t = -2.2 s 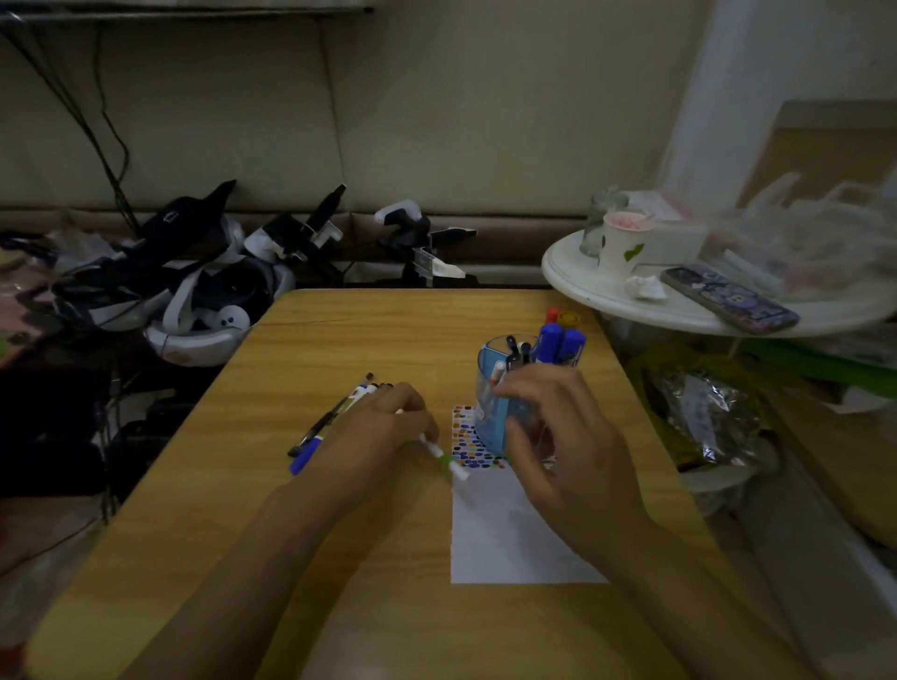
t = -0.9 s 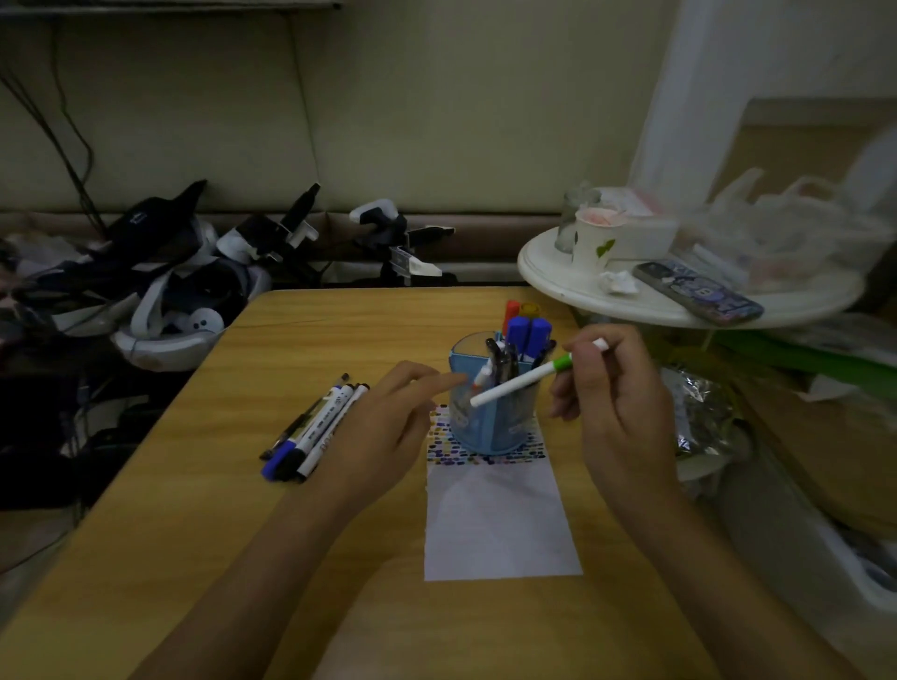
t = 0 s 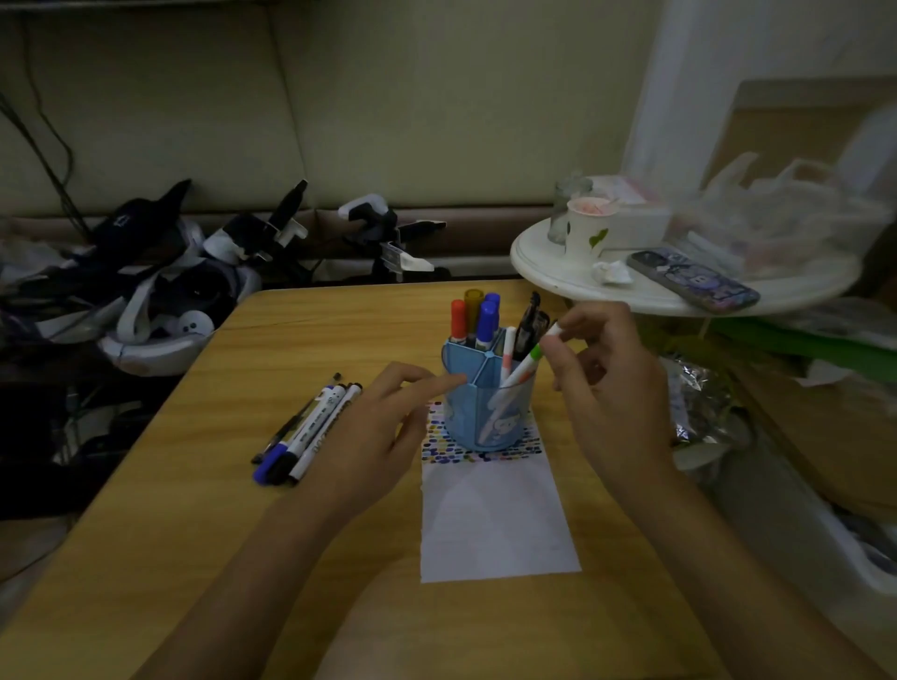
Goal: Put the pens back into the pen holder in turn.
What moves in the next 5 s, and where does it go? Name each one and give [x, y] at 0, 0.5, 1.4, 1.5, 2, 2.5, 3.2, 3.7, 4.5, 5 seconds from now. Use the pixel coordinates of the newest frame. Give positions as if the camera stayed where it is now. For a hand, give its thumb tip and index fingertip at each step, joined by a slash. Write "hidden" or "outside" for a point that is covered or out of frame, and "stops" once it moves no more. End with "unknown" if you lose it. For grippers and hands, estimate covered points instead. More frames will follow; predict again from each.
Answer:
white pen with green band: [521, 372] [488, 384] stops
white pen with pink band: hidden [364, 410] [378, 441] [376, 443] [405, 409] [455, 403] [564, 337] [531, 353] [509, 381] [509, 381]
white pen with purple band: hidden hidden hidden hidden hidden hidden hidden hidden [346, 432] [357, 446]
left hand: [421, 406]/[461, 371] [375, 397]/[412, 362] [358, 453]/[389, 441] [358, 450]/[390, 444] [415, 408]/[422, 404] [444, 402]/[451, 378] [432, 417]/[452, 354] [434, 422]/[462, 363] [347, 411]/[372, 376] [337, 463]/[378, 440]
right hand: [549, 336]/[559, 321] [535, 355]/[527, 347] [524, 370]/[514, 367] [525, 371]/[515, 368] [479, 416]/[461, 388] [485, 388]/[480, 386] [606, 313]/[592, 306] [546, 332]/[566, 309] [528, 366]/[513, 348] [504, 385]/[486, 366]

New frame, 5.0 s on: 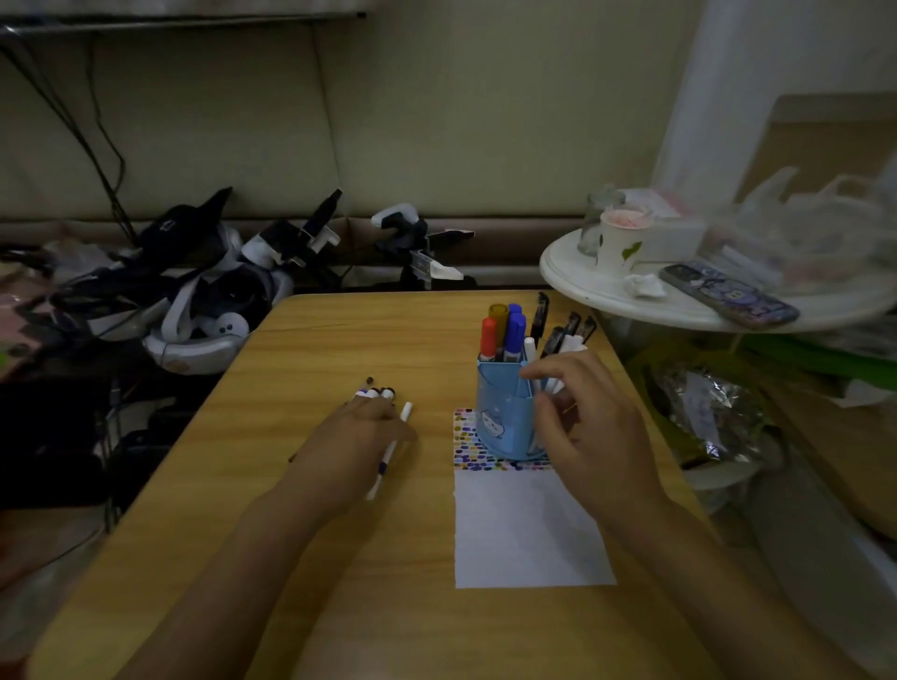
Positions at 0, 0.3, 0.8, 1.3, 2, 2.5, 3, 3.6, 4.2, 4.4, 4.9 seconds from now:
white pen with purple band: [390, 450] [411, 461] [453, 417] [547, 371] [572, 366] [549, 385] stops
black gel pen: hidden hidden hidden hidden hidden hidden hidden hidden [380, 461] [385, 455] [404, 474]
slim white marker with black ends: [361, 435] [361, 435] [361, 435] [361, 435] [361, 435] [361, 435] [369, 430] [379, 424] [390, 423] [385, 429] [385, 429]
left hand: [369, 465]/[410, 445] [390, 456]/[420, 452] [451, 417]/[458, 410] [474, 408]/[494, 382] [465, 412]/[486, 368] [461, 417]/[486, 371] [404, 411]/[423, 367] [365, 436]/[400, 426] [392, 446]/[420, 435] [389, 444]/[422, 434] [406, 453]/[435, 456]
right hand: [543, 394]/[526, 375] [539, 398]/[521, 384] [490, 429]/[476, 410] [580, 346]/[569, 354] [597, 345]/[586, 318] [575, 355]/[572, 349] [562, 379]/[543, 362] [542, 390]/[520, 377] [543, 394]/[521, 382] [545, 394]/[523, 382] [546, 399]/[524, 390]

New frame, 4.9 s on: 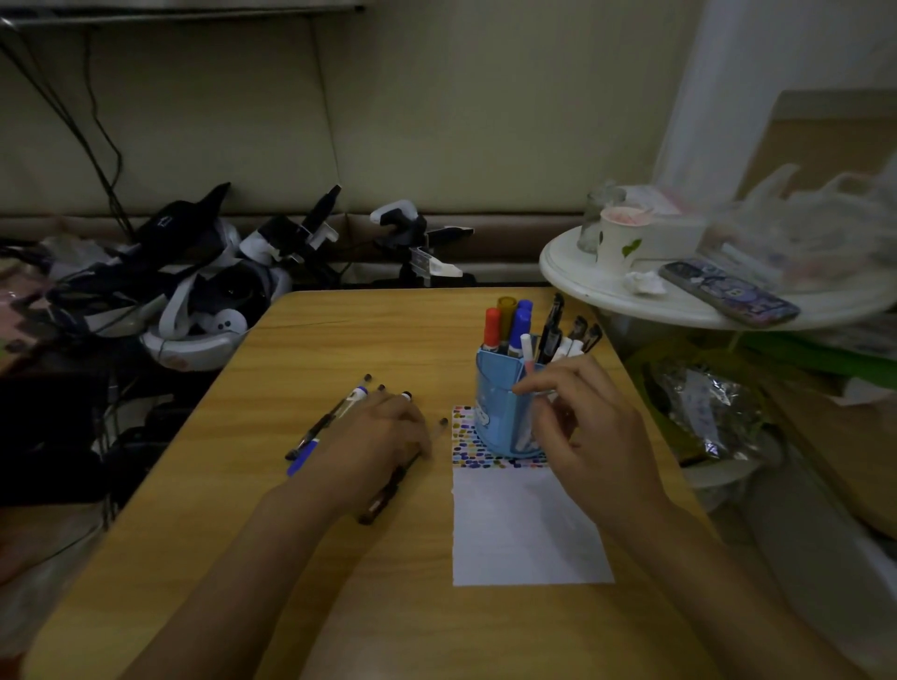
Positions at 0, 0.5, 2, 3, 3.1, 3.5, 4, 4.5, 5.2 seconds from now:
black gel pen: [402, 471] [460, 422] [584, 360] [559, 372] [559, 372] [559, 372] [559, 372] [559, 372] hidden
slim white marker with black ends: [383, 426] [383, 426] [383, 426] [387, 426] [385, 430] [392, 444] [398, 467] [438, 439] [481, 409]
left hand: [404, 450]/[433, 453] [434, 426]/[443, 414] [475, 426]/[485, 363] [374, 424]/[401, 397] [371, 426]/[403, 402] [368, 444]/[416, 427] [375, 456]/[424, 444] [413, 423]/[430, 407] [462, 418]/[472, 404]
right hand: [545, 396]/[523, 388] [476, 445]/[464, 413] [584, 341]/[601, 321] [576, 363]/[576, 333] [575, 366]/[574, 337] [572, 376]/[562, 353] [566, 383]/[549, 382] [562, 391]/[547, 393] [499, 420]/[502, 397]

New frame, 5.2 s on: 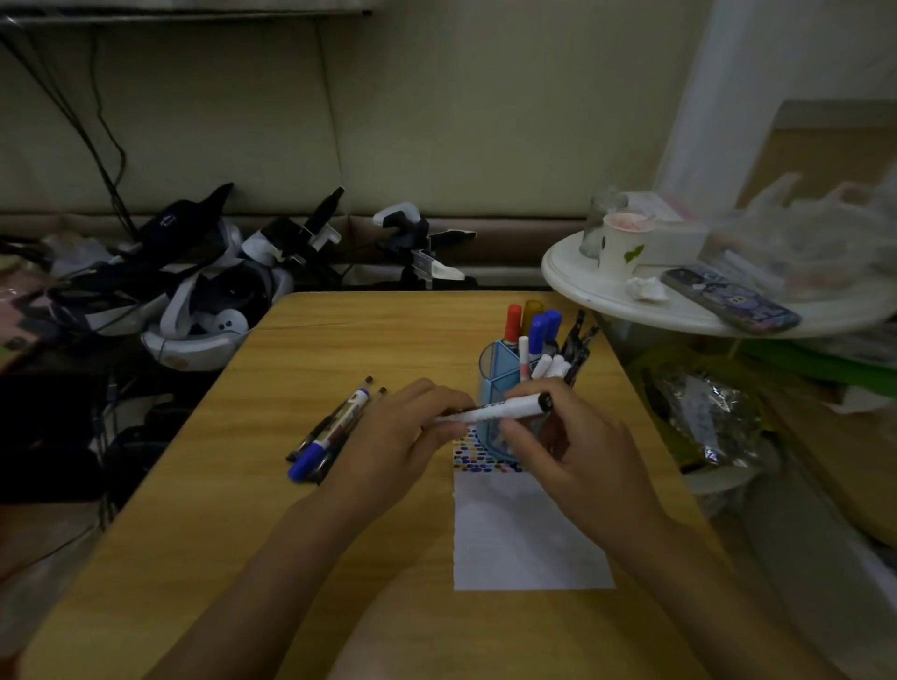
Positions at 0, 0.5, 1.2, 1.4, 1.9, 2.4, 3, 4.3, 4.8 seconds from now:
slim white marker with black ends: [485, 414] [553, 382] [580, 353] [549, 367] [514, 396] stops
whiteboard marker with black cap: [369, 442] [369, 442] [369, 442] [369, 442] [369, 442] [374, 443] [407, 418] [551, 401] [586, 343]
left hand: [465, 422]/[474, 408] [471, 409]/[486, 363] [459, 411]/[479, 367] [449, 411]/[481, 371] [377, 404]/[407, 378] [382, 444]/[386, 422] [400, 420]/[419, 402] [446, 401]/[472, 371] [462, 421]/[494, 378]
right hand: [503, 424]/[505, 401] [570, 376]/[567, 363] [593, 345]/[615, 309] [554, 362]/[559, 337] [524, 389]/[533, 373] [529, 399]/[535, 369] [518, 407]/[524, 393] [543, 392]/[549, 358] [589, 339]/[636, 292]

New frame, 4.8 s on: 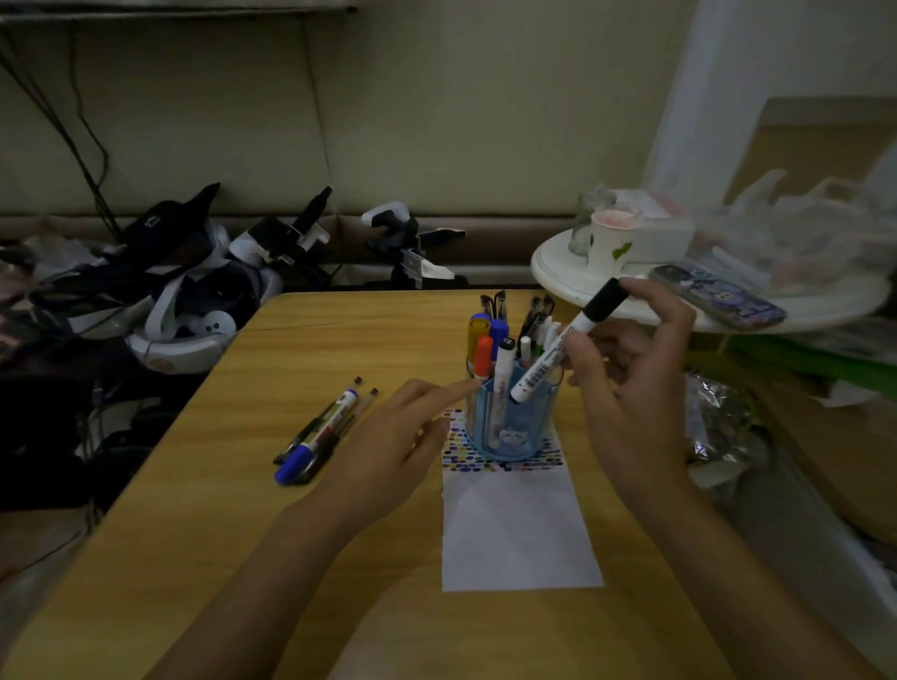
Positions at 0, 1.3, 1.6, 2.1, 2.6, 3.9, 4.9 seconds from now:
whiteboard marker with black cap: [568, 341] [526, 397] [535, 396] stops
black gel pen: [338, 435] hidden [353, 422] [359, 437] [374, 449] [568, 390] [609, 360]
left hand: [450, 421]/[481, 377] [353, 411]/[367, 396] [349, 416]/[361, 429] [348, 426]/[385, 416] [377, 437]/[396, 417] [456, 415]/[481, 373] [455, 425]/[475, 370]
right hand: [574, 336]/[619, 289] [525, 384]/[531, 348] [530, 386]/[533, 353] [530, 387]/[526, 359] [531, 388]/[525, 362] [591, 344]/[576, 355] [654, 313]/[658, 290]

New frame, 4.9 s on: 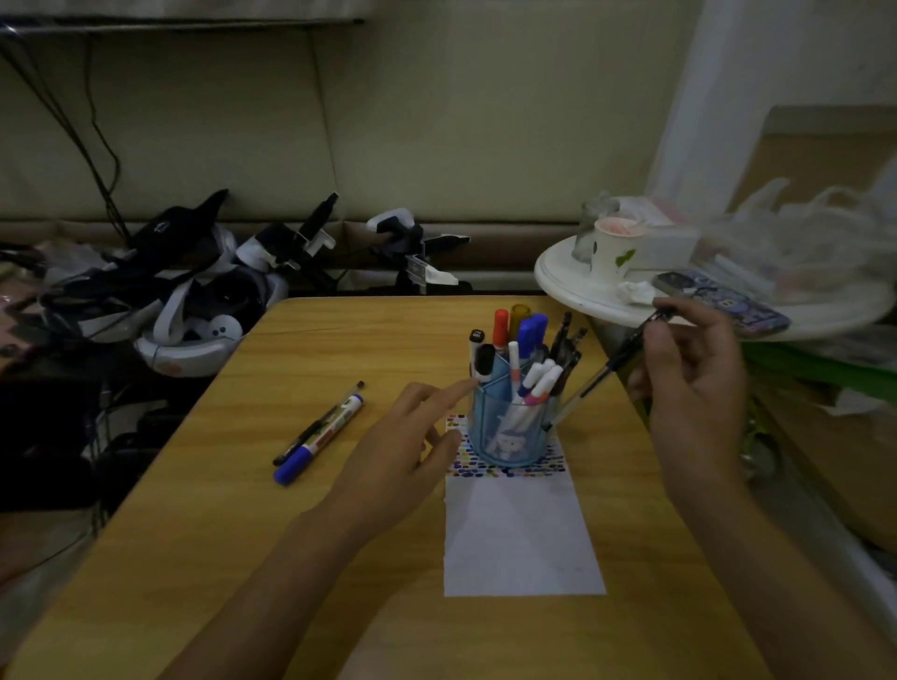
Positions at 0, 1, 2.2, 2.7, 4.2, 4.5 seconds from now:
black gel pen: [611, 367] [545, 385] hidden hidden hidden hidden
whiteboard marker with blue cap: [320, 439] [320, 439] [356, 455] [391, 486] [572, 400] [575, 388]
left hand: [459, 430]/[478, 376] [455, 431]/[470, 367] [341, 455]/[386, 430] [369, 454]/[409, 449] [442, 409]/[469, 382] [452, 418]/[477, 366]
right hand: [657, 321]/[660, 298] [566, 357]/[565, 349] [541, 396]/[538, 395] [533, 406]/[531, 404] [566, 369]/[575, 386] [580, 365]/[574, 368]

